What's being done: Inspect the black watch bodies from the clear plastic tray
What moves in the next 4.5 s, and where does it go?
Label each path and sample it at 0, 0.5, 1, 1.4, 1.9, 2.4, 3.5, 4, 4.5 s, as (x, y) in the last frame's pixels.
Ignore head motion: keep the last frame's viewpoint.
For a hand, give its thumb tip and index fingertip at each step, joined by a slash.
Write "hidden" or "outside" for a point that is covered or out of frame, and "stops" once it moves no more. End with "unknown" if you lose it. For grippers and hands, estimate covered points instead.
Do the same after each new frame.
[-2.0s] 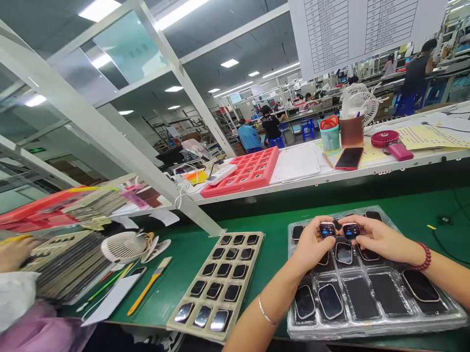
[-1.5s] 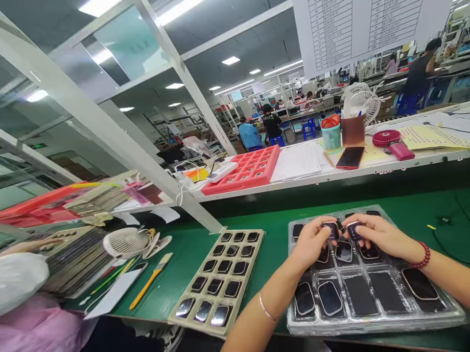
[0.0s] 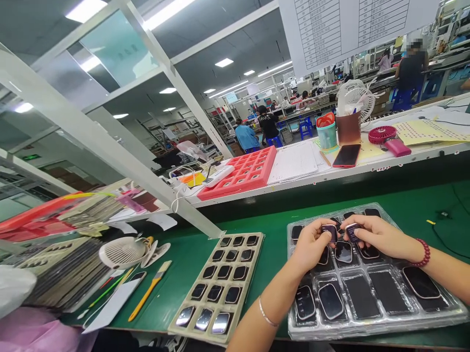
left hand: (332, 234)/(337, 226) (332, 236)/(334, 223) (332, 239)/(333, 222) (334, 241)/(332, 220) (334, 239)/(334, 221) (333, 239)/(334, 221) (338, 238)/(332, 214) (342, 245)/(336, 219) (344, 245)/(337, 223)
right hand: (351, 231)/(341, 229) (353, 235)/(338, 222) (353, 235)/(340, 224) (354, 236)/(339, 224) (354, 238)/(338, 225) (352, 235)/(339, 225) (352, 234)/(342, 217) (351, 239)/(342, 225) (351, 239)/(342, 226)

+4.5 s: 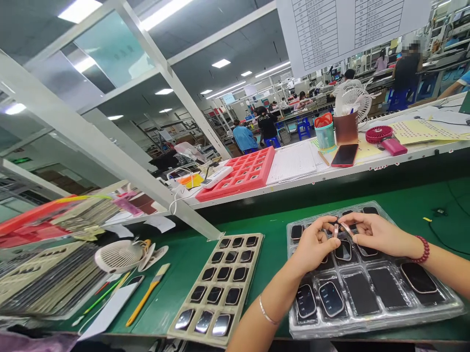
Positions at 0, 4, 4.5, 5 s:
clear plastic tray: (361, 270) (211, 284) (203, 282) (209, 277)
left hand: (343, 242)/(335, 221) (233, 286)/(225, 274) (230, 281)/(221, 271) (298, 240)/(295, 232)

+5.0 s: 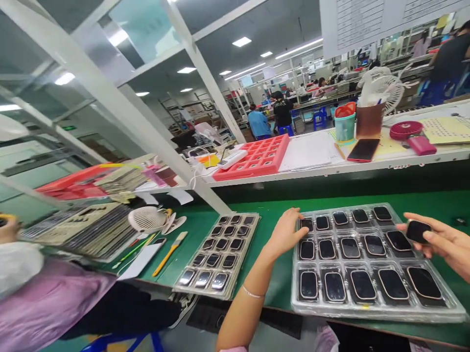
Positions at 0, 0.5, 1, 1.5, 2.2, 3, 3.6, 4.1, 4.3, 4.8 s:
black watch body: (306, 225) (313, 221) (331, 224) (334, 215) (332, 222) (333, 227) (332, 228) (332, 223) stops
black watch body: hidden (347, 216) (351, 217) (352, 215) (355, 220) (355, 223) (354, 224) (355, 222) (351, 222) (353, 218)
left hand: (306, 229)/(304, 220) (317, 225)/(315, 220) (328, 221)/(332, 211) (331, 223)/(335, 206) (333, 224)/(336, 214) (335, 224)/(337, 218) (334, 220)/(338, 219) (328, 224)/(336, 214) (333, 227)/(336, 216) (334, 222)/(335, 210)

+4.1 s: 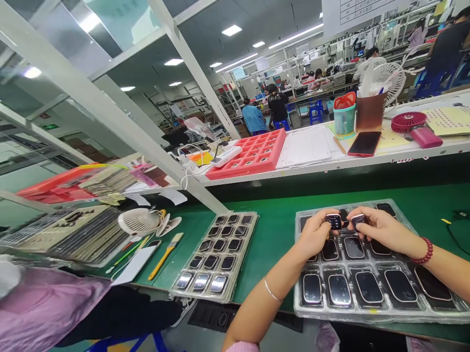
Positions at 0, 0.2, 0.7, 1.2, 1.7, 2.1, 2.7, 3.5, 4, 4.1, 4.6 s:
right hand: (355, 225)/(348, 218) (356, 227)/(345, 218) (356, 223)/(347, 215) (359, 227)/(348, 213) (356, 224)/(346, 218) (357, 224)/(347, 219) (357, 227)/(346, 216) (359, 226)/(347, 217) (361, 230)/(347, 216) (363, 231)/(347, 217) (359, 226)/(347, 216)

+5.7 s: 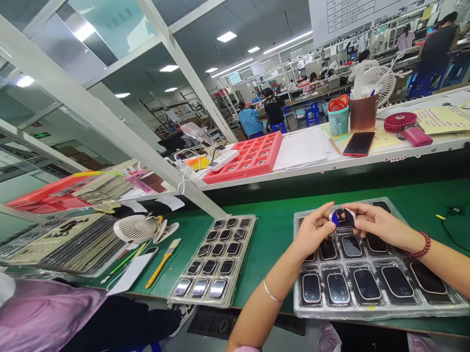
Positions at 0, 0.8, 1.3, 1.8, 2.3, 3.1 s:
black watch body: (350, 217) (349, 221) (350, 219) (353, 221) (357, 219) (306, 216)
right hand: (352, 222)/(343, 208) (352, 228)/(344, 216) (352, 224)/(343, 212) (355, 228)/(344, 215) (357, 221)/(349, 213) (306, 215)/(304, 217)

